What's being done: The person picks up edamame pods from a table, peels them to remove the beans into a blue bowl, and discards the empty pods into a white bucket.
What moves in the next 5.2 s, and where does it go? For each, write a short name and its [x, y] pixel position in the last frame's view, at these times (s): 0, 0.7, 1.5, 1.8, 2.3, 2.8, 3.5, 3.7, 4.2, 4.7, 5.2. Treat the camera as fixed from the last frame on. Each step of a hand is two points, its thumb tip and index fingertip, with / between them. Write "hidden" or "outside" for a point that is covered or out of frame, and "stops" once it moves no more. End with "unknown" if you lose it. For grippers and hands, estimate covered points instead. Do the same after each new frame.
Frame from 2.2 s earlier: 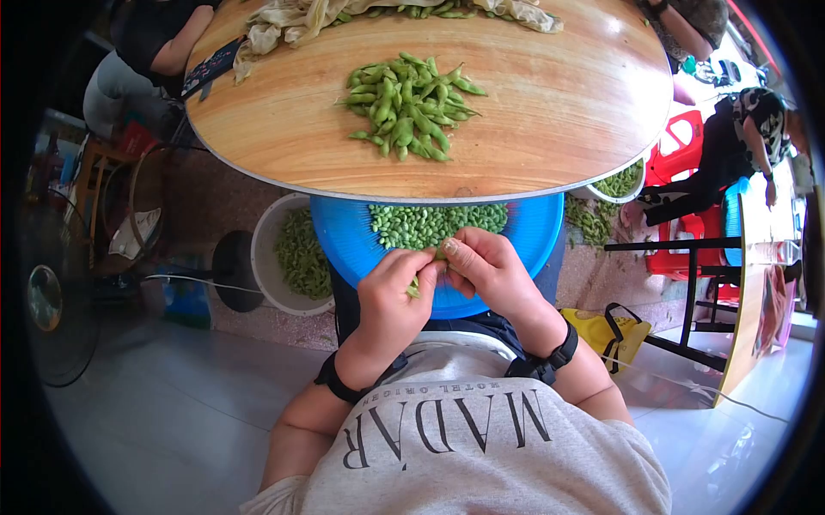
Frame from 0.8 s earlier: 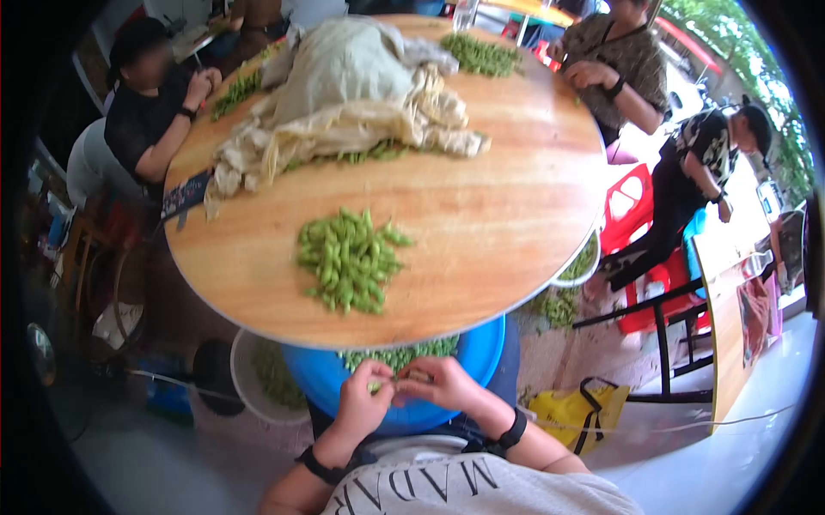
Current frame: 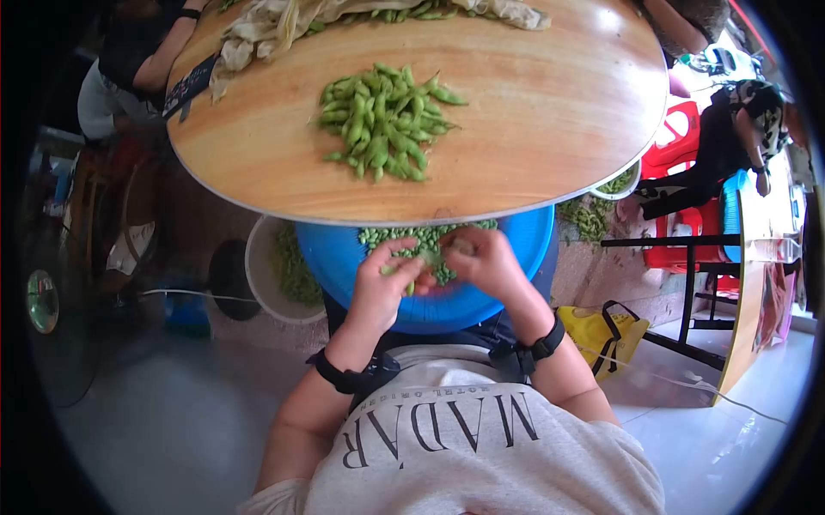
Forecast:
green edamame pod: [405, 269] [404, 275] [406, 282] [412, 281] [415, 277] [420, 279] [423, 275] [425, 273] [415, 292] hidden hidden
green edamame pod: [446, 95] [446, 95] [446, 95] [446, 95] [446, 95] [446, 95] [446, 95] [446, 95] [446, 95] [446, 95] [471, 130]
left hand: [418, 262]/[415, 246] [411, 288]/[402, 254] [412, 289]/[410, 282] [410, 287]/[407, 282] [415, 285]/[410, 279] [415, 290]/[410, 284] [416, 281]/[414, 278] [415, 278]/[414, 275] [423, 285]/[424, 291] [284, 280]/[253, 250] [433, 193]/[445, 183]
right hand: [450, 252]/[447, 249] [429, 286]/[426, 285] [430, 265]/[428, 293] [427, 267]/[429, 293] [429, 271]/[429, 291] [436, 265]/[431, 295] [436, 256]/[434, 284] [436, 261]/[433, 284] [427, 308]/[448, 296] [467, 222]/[475, 208] [494, 146]/[498, 145]

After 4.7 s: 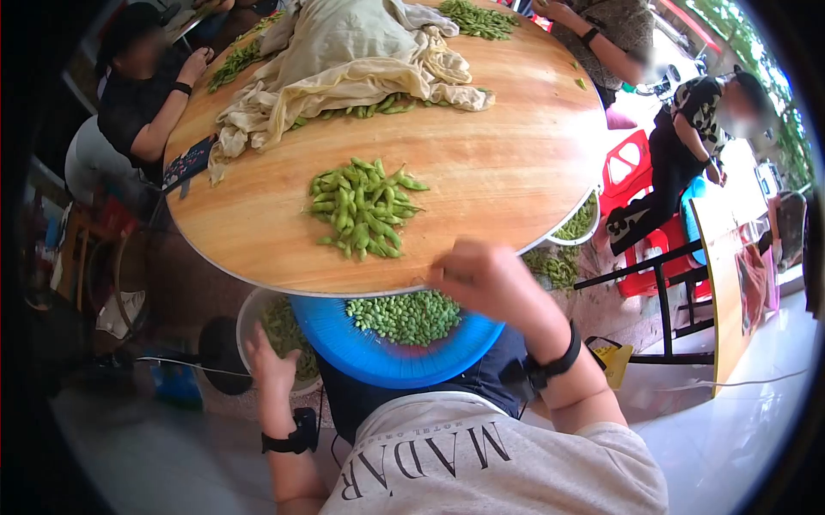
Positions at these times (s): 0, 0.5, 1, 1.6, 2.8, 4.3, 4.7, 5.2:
green edamame pod: [411, 183] [432, 211] [432, 292] [413, 309] [414, 351] hidden hidden hidden
green edamame pod: hidden hidden hidden hidden hidden hidden [324, 198] [384, 338]
left hand: [284, 347]/[255, 321] [407, 264]/[416, 256] [429, 303]/[428, 284] [422, 316]/[421, 303] [416, 341]/[419, 347] [304, 278]/[292, 261] [335, 208]/[326, 190] [388, 342]/[384, 326]
right hand: [435, 284]/[440, 273] [451, 222]/[454, 221] [455, 269]/[444, 299] [430, 305]/[426, 320] [427, 325]/[427, 324] [411, 325]/[419, 318] [423, 327]/[416, 319] [401, 329]/[399, 331]

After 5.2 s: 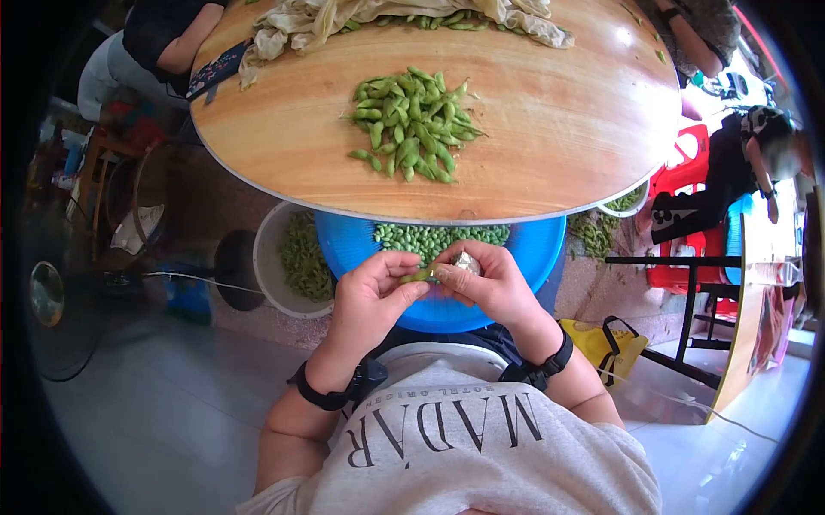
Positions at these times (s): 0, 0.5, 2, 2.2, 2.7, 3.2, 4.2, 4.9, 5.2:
green edamame pod: [418, 276] [444, 278] [441, 285] [443, 270] [451, 261] [448, 278] [464, 291] [390, 281] [369, 279]
left hand: [422, 281]/[420, 262] [440, 292]/[436, 281] [442, 274]/[446, 285] [442, 274]/[446, 272] [445, 258]/[440, 250] [438, 260]/[442, 260] [453, 288]/[454, 294] [389, 281]/[394, 287] [362, 282]/[369, 289]
right hand: [441, 269]/[437, 270] [465, 261]/[451, 290] [447, 284]/[451, 274] [454, 274]/[452, 269] [467, 258]/[461, 262] [460, 280]/[455, 275] [475, 296]/[469, 288] [398, 285]/[401, 277] [382, 218]/[382, 200]

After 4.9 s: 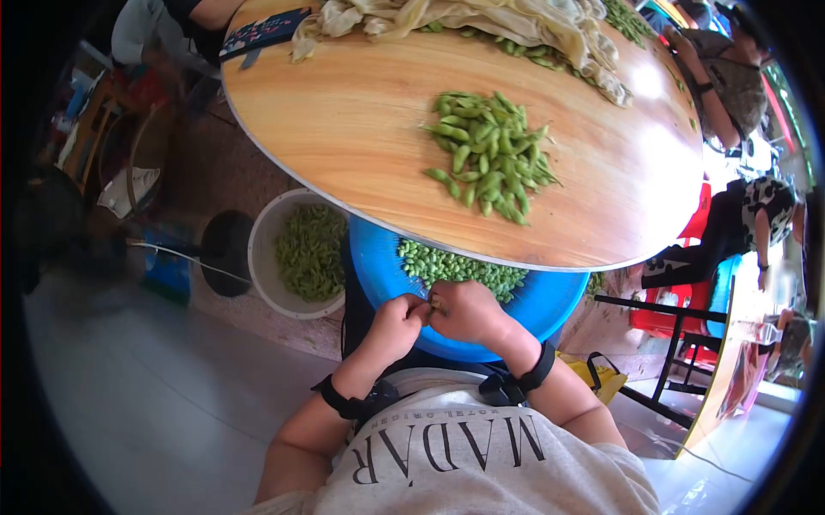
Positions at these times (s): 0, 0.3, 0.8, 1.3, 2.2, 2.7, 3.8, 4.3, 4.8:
green edamame pod: [427, 305] [408, 302] [402, 325] [432, 317] [514, 323] [508, 314] hidden hidden hidden
green edamame pod: hidden hidden hidden hidden hidden hidden [535, 135] [562, 183] [563, 288]
left hand: [425, 305]/[428, 312] [400, 304]/[405, 312] [391, 324]/[400, 319] [440, 320]/[432, 306] [515, 329]/[513, 321] [508, 316]/[501, 312] [410, 287]/[414, 263] [575, 205]/[574, 184] [557, 308]/[565, 279]
right hand: [438, 312]/[440, 303] [418, 235]/[420, 217] [383, 256]/[386, 247] [465, 320]/[458, 317] [527, 321]/[514, 323] [518, 311]/[510, 312] [555, 130]/[550, 116] [577, 207]/[568, 201] [595, 279]/[559, 306]

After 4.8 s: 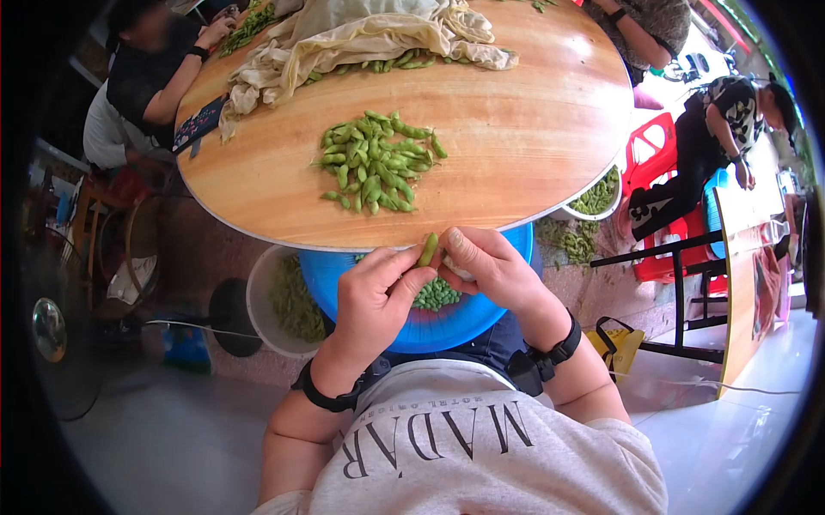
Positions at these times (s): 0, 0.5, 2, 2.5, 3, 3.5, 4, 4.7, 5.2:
green edamame pod: [428, 251] [426, 268] [456, 316] [412, 302] [398, 301] [407, 287] [405, 285] [414, 297] [387, 296]
left hand: [432, 271]/[427, 243] [425, 282]/[424, 265] [443, 303]/[445, 319] [398, 295]/[399, 299] [388, 293]/[392, 301] [389, 280]/[394, 286] [391, 286]/[396, 292] [408, 297]/[411, 304] [378, 302]/[380, 307]
right hand: [451, 233]/[436, 269] [434, 255]/[430, 279] [463, 323]/[461, 311] [427, 292]/[429, 287] [423, 281]/[435, 280] [413, 285]/[418, 291] [412, 287]/[414, 279] [424, 289]/[421, 286] [425, 297]/[425, 292]

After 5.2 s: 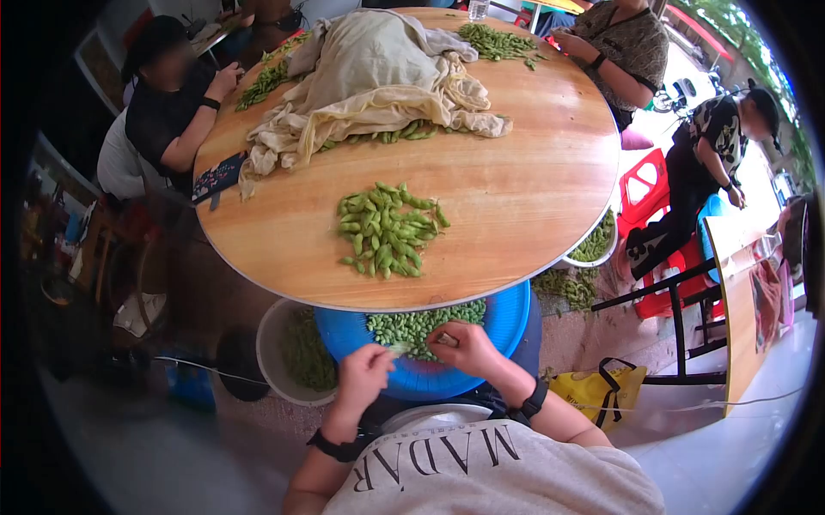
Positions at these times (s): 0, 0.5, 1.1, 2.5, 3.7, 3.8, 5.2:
green edamame pod: hidden hidden [407, 190] [422, 341] [419, 340] [422, 340] [426, 349]
left hand: [390, 354]/[391, 359] [304, 348]/[301, 338] [391, 277]/[387, 249] [428, 343]/[427, 334] [413, 337]/[422, 342] [416, 335]/[424, 343] [422, 338]/[422, 352]
right hand: [432, 350]/[432, 346] [403, 195]/[416, 192] [418, 194]/[421, 186] [433, 324]/[436, 342] [427, 341]/[430, 353] [429, 340]/[433, 352] [436, 346]/[439, 343]

